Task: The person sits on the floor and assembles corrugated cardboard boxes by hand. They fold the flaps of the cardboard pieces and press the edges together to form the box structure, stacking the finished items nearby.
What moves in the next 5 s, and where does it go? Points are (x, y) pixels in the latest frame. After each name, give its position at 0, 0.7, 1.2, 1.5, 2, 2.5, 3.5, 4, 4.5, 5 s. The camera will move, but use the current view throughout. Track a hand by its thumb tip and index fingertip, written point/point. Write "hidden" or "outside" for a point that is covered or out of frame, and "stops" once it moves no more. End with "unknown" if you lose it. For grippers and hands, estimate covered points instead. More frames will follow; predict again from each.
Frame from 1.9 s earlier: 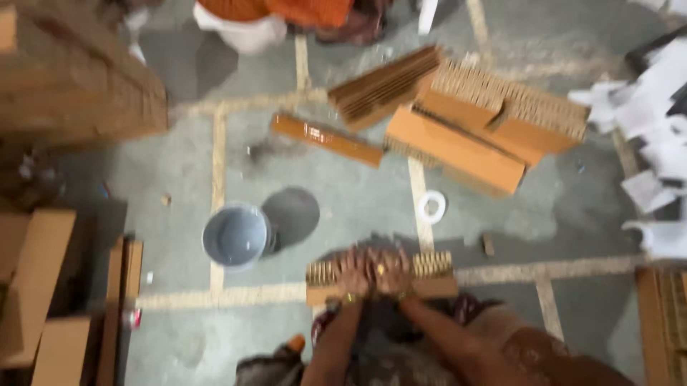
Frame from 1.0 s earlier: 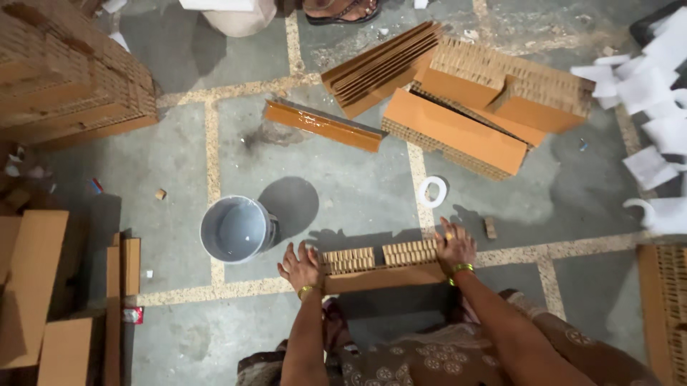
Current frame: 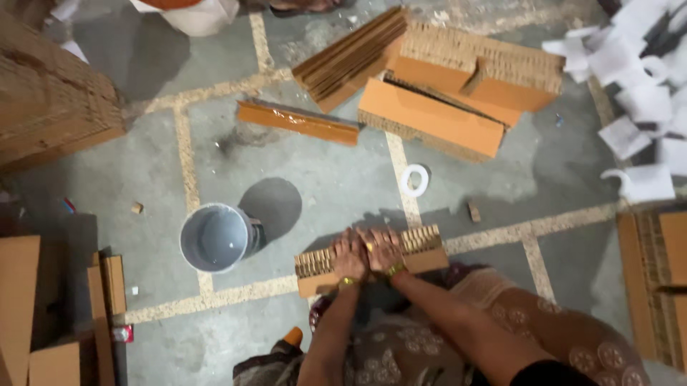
left hand: (362, 246)/(356, 231) (300, 249)/(295, 242) (348, 247)/(341, 235) (361, 250)/(355, 237) (361, 248)/(353, 234) (299, 246)/(289, 237) (281, 244)/(297, 257) (266, 252)/(287, 254) (267, 258)/(290, 260) (265, 270)/(287, 266)
right hand: (367, 247)/(361, 228) (415, 225)/(416, 208) (372, 248)/(363, 235) (365, 252)/(359, 234) (369, 253)/(365, 230) (414, 225)/(417, 205) (432, 218)/(430, 222) (443, 210)/(439, 215) (450, 214)/(445, 225) (451, 225)/(443, 236)

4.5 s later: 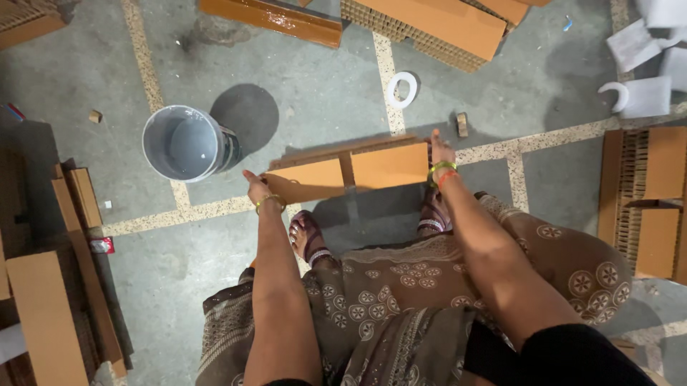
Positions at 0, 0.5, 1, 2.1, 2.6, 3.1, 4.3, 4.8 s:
honeycomb cardboard block with edge strip: (348, 170) (349, 178) (351, 186) (352, 180) (352, 183) (351, 181) (353, 180) (349, 184)
left hand: (242, 171)/(268, 175) (241, 184)/(265, 182) (313, 146)/(309, 144) (349, 145)/(344, 150) (350, 146)/(342, 149) (268, 153)/(269, 155) (339, 152)/(334, 155) (291, 153)/(287, 153)
right hand: (435, 128)/(429, 142) (435, 141)/(426, 154) (386, 136)/(394, 121) (349, 140)/(360, 147) (348, 148)/(358, 145) (411, 132)/(414, 137) (341, 153)/(346, 149) (378, 141)/(385, 140)

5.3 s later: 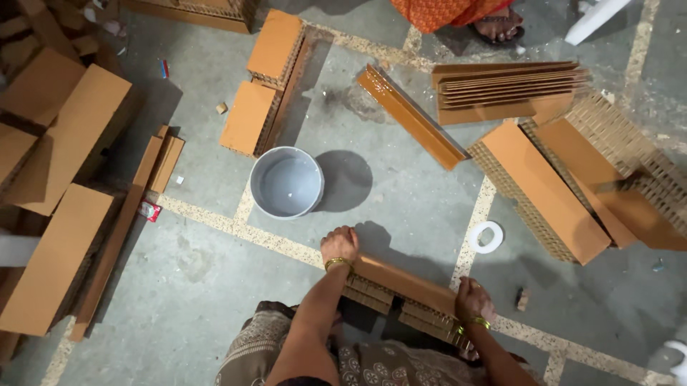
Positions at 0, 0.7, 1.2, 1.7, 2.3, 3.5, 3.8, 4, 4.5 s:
left hand: (351, 230)/(347, 234) (418, 268)/(407, 262) (418, 263)/(407, 261) (352, 226)/(347, 225) (352, 226)/(348, 228) (363, 235)/(354, 234) (346, 228)/(344, 230) (348, 228)/(346, 230) (379, 252)/(379, 237)
right hand: (464, 278)/(464, 278) (429, 270)/(430, 260) (418, 260)/(421, 261) (464, 279)/(467, 275) (466, 277)/(463, 282) (441, 292)/(444, 282) (468, 280)/(467, 282) (470, 280)/(468, 281) (448, 282)/(449, 285)

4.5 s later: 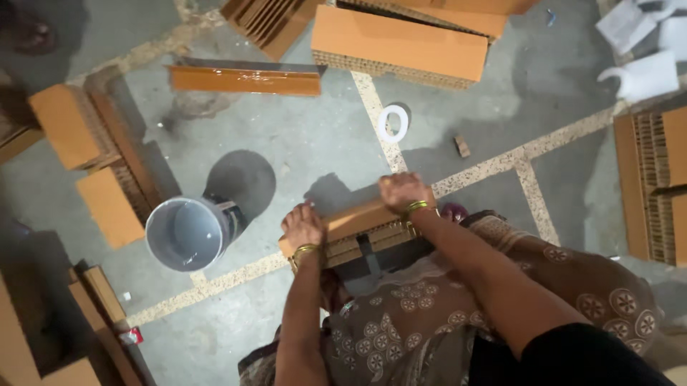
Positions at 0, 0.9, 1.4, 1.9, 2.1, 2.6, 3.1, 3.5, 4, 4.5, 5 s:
left hand: (313, 216)/(306, 203) (310, 216)/(306, 210) (289, 219)/(290, 216) (335, 213)/(326, 210) (354, 203)/(349, 201) (354, 203)/(350, 202) (286, 222)/(286, 221) (285, 221)/(287, 221) (354, 201)/(346, 200) (354, 204)/(350, 207) (278, 226)/(282, 226)
right hand: (385, 189)/(391, 189) (376, 190)/(382, 184) (409, 177)/(410, 173) (388, 190)/(385, 177) (358, 206)/(358, 192) (360, 204)/(361, 192) (418, 172)/(416, 164) (417, 174)/(417, 173) (360, 208)/(366, 202) (360, 206)/(370, 204) (403, 182)/(405, 180)

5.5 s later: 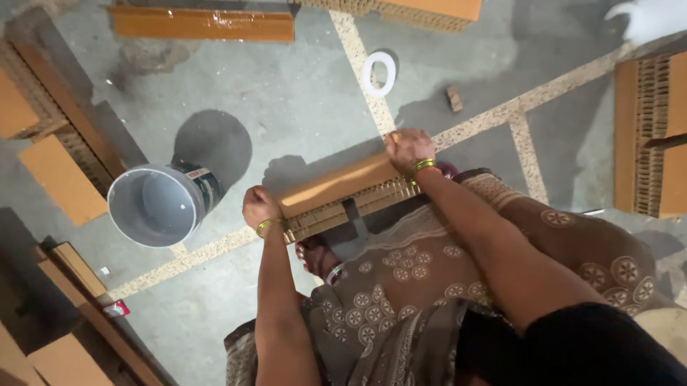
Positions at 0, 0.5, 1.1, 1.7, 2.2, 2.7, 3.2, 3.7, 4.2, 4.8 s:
left hand: (257, 189)/(263, 190) (325, 161)/(320, 167) (315, 165)/(312, 164) (249, 195)/(259, 193) (280, 182)/(275, 176) (325, 166)/(323, 171) (285, 179)/(283, 175) (256, 187)/(262, 189) (274, 184)/(267, 180) (331, 158)/(326, 159)
right hand: (388, 138)/(392, 139) (335, 168)/(343, 170) (347, 161)/(352, 159) (394, 133)/(397, 134) (371, 141)/(377, 138) (335, 169)/(339, 165) (372, 152)/(376, 142) (405, 128)/(404, 131) (389, 135)/(395, 129) (342, 160)/(346, 156)

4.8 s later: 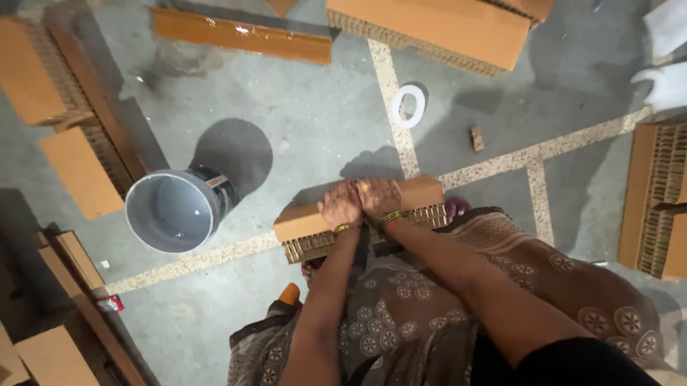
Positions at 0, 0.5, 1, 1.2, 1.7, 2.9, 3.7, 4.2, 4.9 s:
honeycomb cardboard block with edge strip: (361, 219) (361, 220) (358, 219) (360, 222) (360, 212) (349, 217) stops
left hand: (351, 187)/(344, 186) (280, 204)/(280, 204) (269, 204)/(273, 204) (269, 203)/(271, 203) (265, 206)/(281, 212) (289, 213)/(278, 208) (349, 203)/(343, 193) (349, 203)/(343, 194) (258, 222)/(256, 217)
right hand: (361, 189)/(364, 185) (407, 179)/(410, 175) (414, 166)/(422, 173) (416, 168)/(423, 166) (426, 154)/(439, 163) (404, 183)/(408, 172) (353, 206)/(346, 188) (353, 206)/(347, 191) (410, 178)/(415, 156)

